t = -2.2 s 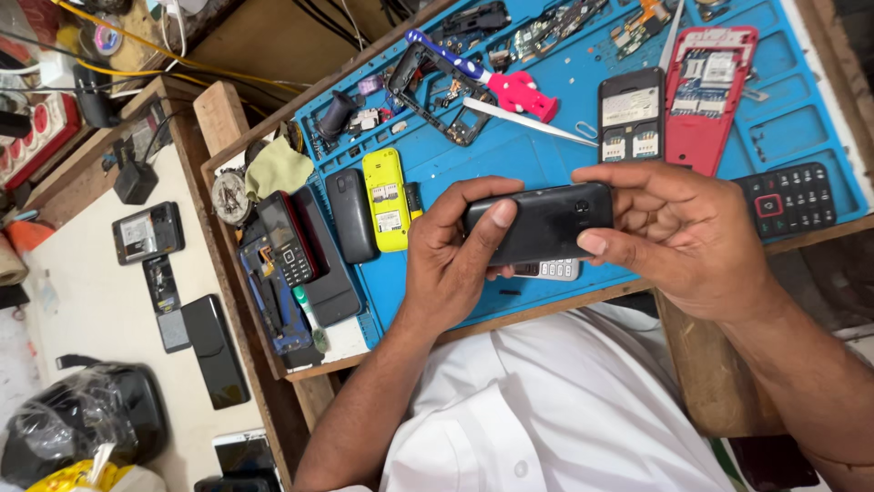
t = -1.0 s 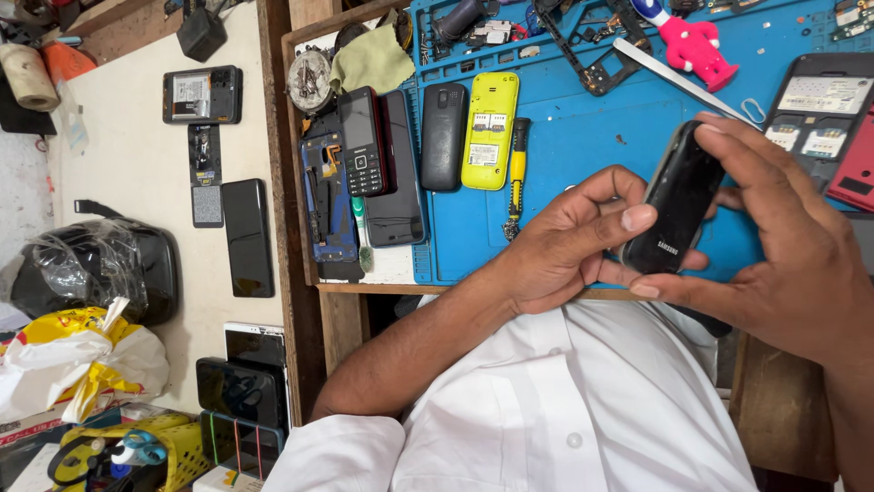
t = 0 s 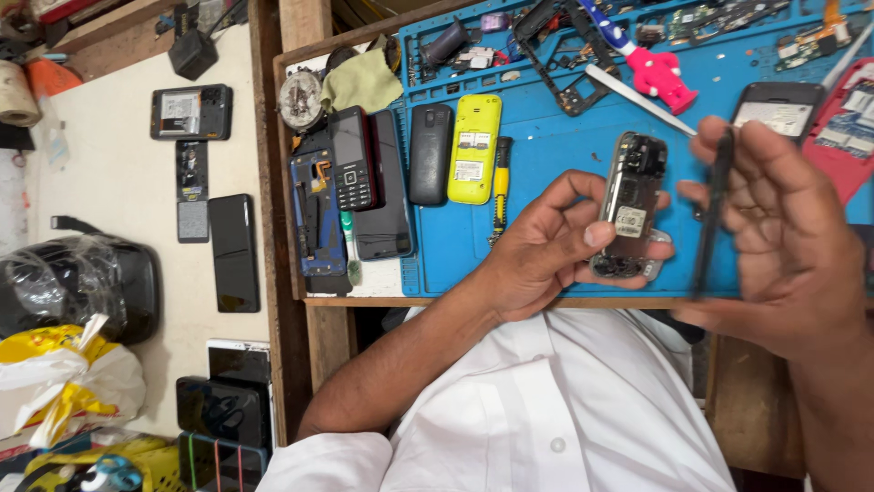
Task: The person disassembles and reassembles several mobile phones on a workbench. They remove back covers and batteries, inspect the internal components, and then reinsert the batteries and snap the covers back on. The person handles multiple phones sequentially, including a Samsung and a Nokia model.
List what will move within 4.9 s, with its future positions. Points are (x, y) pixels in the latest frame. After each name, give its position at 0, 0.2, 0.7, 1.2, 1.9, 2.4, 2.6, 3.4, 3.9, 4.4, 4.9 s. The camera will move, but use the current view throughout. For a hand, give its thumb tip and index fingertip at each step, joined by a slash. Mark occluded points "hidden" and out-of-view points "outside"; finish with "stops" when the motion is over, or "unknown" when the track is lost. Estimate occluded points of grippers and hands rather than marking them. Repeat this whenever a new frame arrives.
Samsung smartphone body with silver rim: (630, 205) (627, 202) (630, 203) (640, 211) (636, 227) (656, 241) (657, 241) (659, 236) (648, 226) (641, 246) (636, 255)
black Samsung back cover: (713, 213) (860, 170) (755, 217) (662, 222) (640, 227) (657, 242) (658, 243) (659, 240) (646, 233) (641, 252) (635, 269)
left hand: (603, 224)/(609, 211) (600, 217)/(613, 199) (595, 214)/(623, 180) (612, 236)/(621, 212) (626, 236)/(621, 212) (630, 241)/(641, 222) (634, 244)/(643, 221) (615, 236)/(631, 210) (603, 235)/(618, 207) (610, 262)/(611, 240) (600, 266)/(604, 247)
right hand: (682, 309)/(756, 135) outside/(808, 116) (760, 321)/(779, 141) (621, 286)/(716, 165) (611, 291)/(684, 179) (708, 220)/(710, 184) (711, 221)/(713, 190) (700, 238)/(701, 187) (691, 258)/(697, 198) (677, 268)/(685, 229) (662, 286)/(672, 249)

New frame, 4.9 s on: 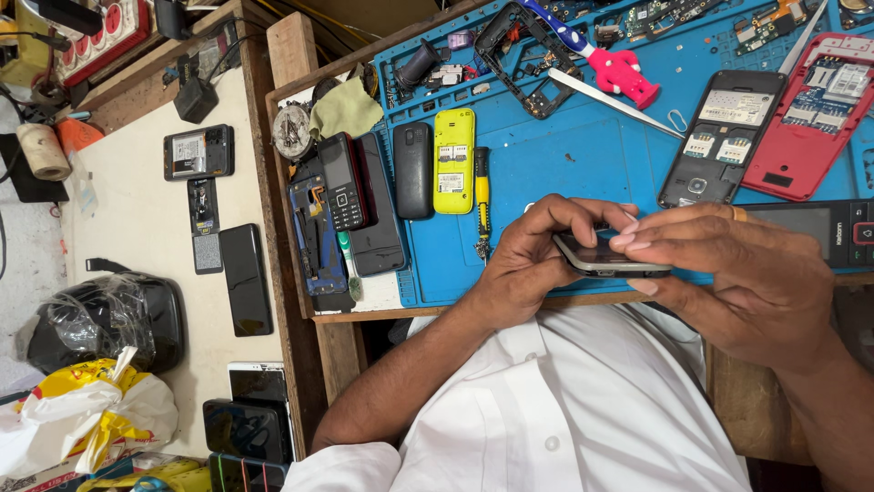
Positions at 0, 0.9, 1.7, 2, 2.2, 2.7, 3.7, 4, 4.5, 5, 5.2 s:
Samsung smartphone body with silver rim: (610, 257) (587, 220) (557, 195) (558, 206) (548, 213) (554, 228) (547, 231) (550, 228) (541, 224) (547, 233) (543, 240)
black Samsung back cover: (610, 271) (618, 219) (733, 151) (719, 160) (717, 158) (685, 245) (552, 243) (559, 236) (563, 241) (551, 241) (552, 245)
left hand: (582, 269)/(581, 251) (573, 212)/(602, 216) (528, 184)/(576, 172) (543, 205)/(577, 174) (490, 195)/(575, 184) (491, 221)/(572, 217) (494, 258)/(561, 208) (512, 241)/(568, 203) (509, 256)/(541, 198) (520, 275)/(549, 198) (520, 279)/(547, 204)
right hand: (635, 285)/(638, 250) (595, 289)/(649, 147) (795, 185)/(770, 152) (778, 189)/(790, 131) (766, 195)/(771, 145) (716, 233)/(757, 173) (540, 282)/(576, 192) (539, 271)/(566, 188) (544, 289)/(607, 193) (542, 285)/(566, 206) (537, 292)/(560, 213)

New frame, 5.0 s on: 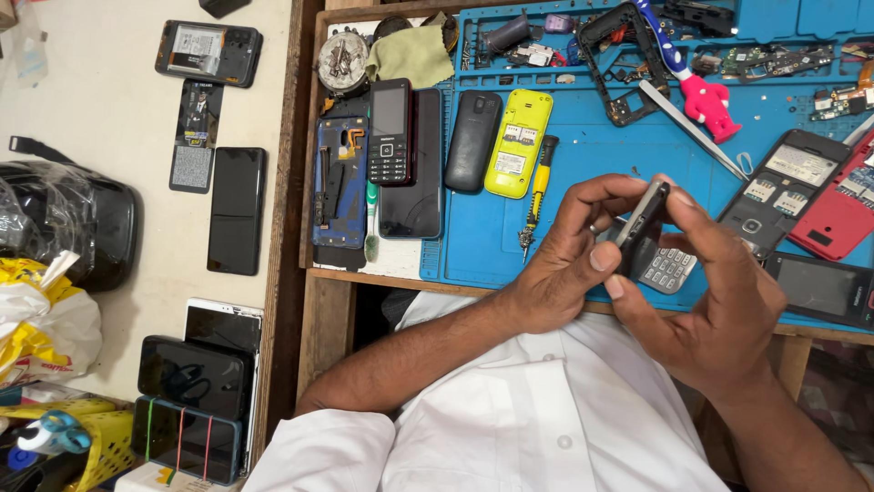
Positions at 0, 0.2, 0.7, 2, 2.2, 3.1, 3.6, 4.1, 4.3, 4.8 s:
Samsung smartphone body with silver rim: (634, 223) (634, 228) (635, 219) (620, 240) (618, 226) (641, 233) (625, 230) (602, 205) (583, 190) (328, 101)
black Samsung back cover: (645, 230) (642, 234) (639, 230) (616, 242) (613, 227) (649, 232) (641, 226) (635, 203) (677, 193) hidden
left hand: (606, 256)/(632, 193) (605, 260)/(631, 198) (610, 251)/(632, 208) (585, 199)/(613, 192) (566, 186)/(595, 173) (612, 262)/(620, 163) (608, 243)/(615, 156) (579, 194)/(599, 141) (545, 163)/(594, 141) (255, 104)/(339, 67)
right hand: (613, 273)/(681, 198) (609, 278)/(678, 202) (610, 269)/(681, 219) (625, 269)/(660, 226) (611, 257)/(645, 226) (684, 226)/(662, 197) (677, 216)/(662, 190) (634, 263)/(662, 178) (655, 253)/(701, 163) (785, 230)/(799, 187)

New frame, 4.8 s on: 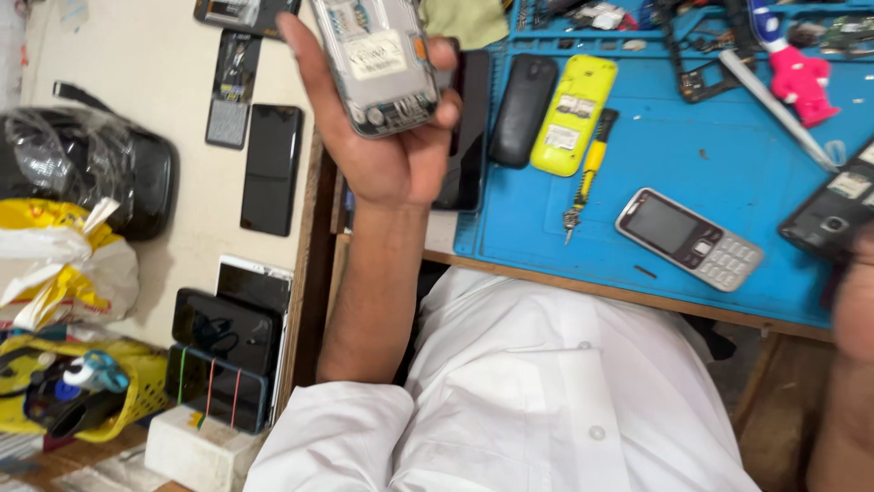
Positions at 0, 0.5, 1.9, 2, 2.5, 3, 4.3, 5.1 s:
Samsung smartphone body with silver rim: (373, 48) (296, 48) (668, 155) (675, 165) (670, 188) (662, 204) (667, 205) (694, 242)
black Samsung back cover: hidden hidden outside (784, 168) (670, 193) (670, 207) (672, 211) (694, 248)
left hand: (292, 45)/(389, 8) (230, 66)/(299, 27) (658, 196)/(677, 117) (671, 207)/(683, 127) (662, 211)/(675, 156) (676, 231)/(685, 160) (661, 226)/(684, 173) (665, 250)/(702, 208)
right hand: (859, 233)/outside outside (839, 241)/outside (754, 246)/outside (649, 245)/(748, 142) (632, 263)/(730, 149) (644, 274)/(732, 167) (687, 261)/(716, 243)

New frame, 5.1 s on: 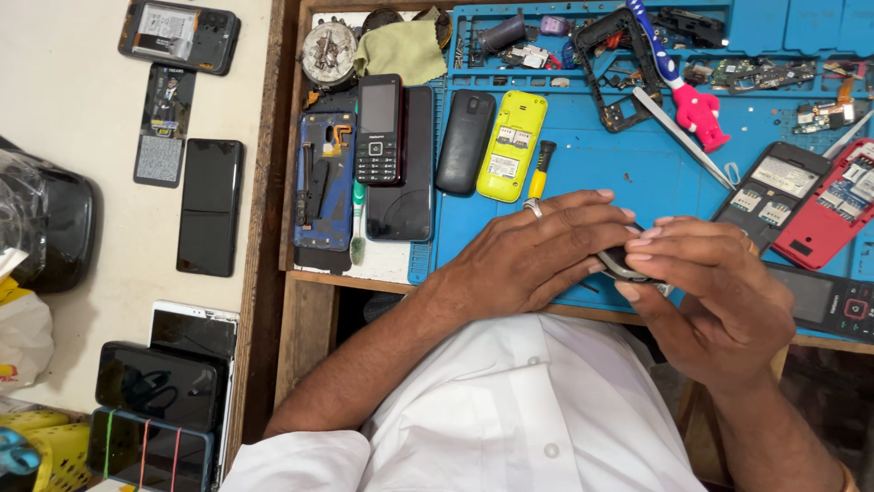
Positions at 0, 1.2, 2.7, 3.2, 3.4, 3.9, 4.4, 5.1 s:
Samsung smartphone body with silver rim: (625, 260) (631, 249) (628, 231) (625, 245) (624, 246) (613, 217) (635, 253) (617, 261)
black Samsung back cover: (625, 265) (629, 256) (625, 239) (623, 254) (622, 253) (611, 225) (635, 258) (616, 264)
left hand: (602, 268)/(629, 229) (593, 260)/(614, 219) (571, 231)/(590, 196) (571, 244)/(588, 224) (572, 244)/(587, 225) (552, 213)/(570, 189) (585, 258)/(608, 220) (597, 278)/(604, 255)
right hand: (621, 277)/(643, 260) (640, 263)/(660, 234) (651, 255)/(677, 233) (651, 263)/(672, 244) (649, 265)/(671, 241) (658, 252)/(667, 228) (651, 259)/(675, 239) (654, 239)/(656, 227)

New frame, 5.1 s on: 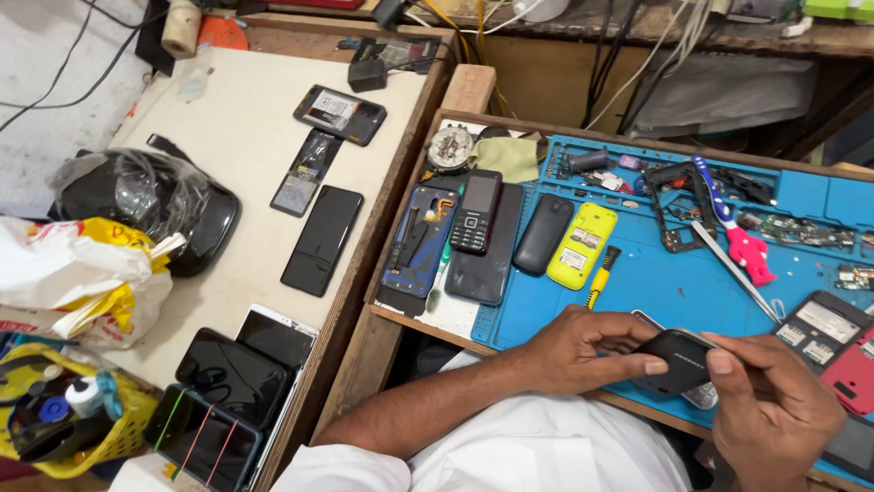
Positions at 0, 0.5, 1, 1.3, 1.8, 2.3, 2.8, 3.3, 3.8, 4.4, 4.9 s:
Samsung smartphone body with silver rim: (675, 361) (662, 351) (669, 347) (667, 357) (660, 334) (669, 350) (666, 349) (670, 359) (677, 372) (681, 351) (669, 355)
black Samsung back cover: (673, 364) (659, 359) (668, 353) (667, 362) (659, 338) (667, 355) (663, 355) (669, 365) (676, 380) (679, 355) (668, 359)
left hand: (656, 369)/(664, 353) (652, 362)/(658, 345) (646, 361)/(659, 340) (640, 373)/(659, 345) (618, 328)/(635, 293) (634, 343)/(648, 321) (617, 338)/(630, 316) (621, 362)/(633, 334) (630, 381)/(630, 363) (632, 359)/(646, 333) (643, 359)/(650, 346)
right hand: (711, 349)/(713, 340) (693, 352)/(696, 343) (680, 360)/(691, 345) (675, 367)/(692, 344) (663, 353)/(687, 336) (668, 365)/(692, 348) (681, 369)/(699, 346) (678, 369)/(692, 350) (689, 365)/(695, 351) (708, 362)/(704, 335) (690, 363)/(700, 343)

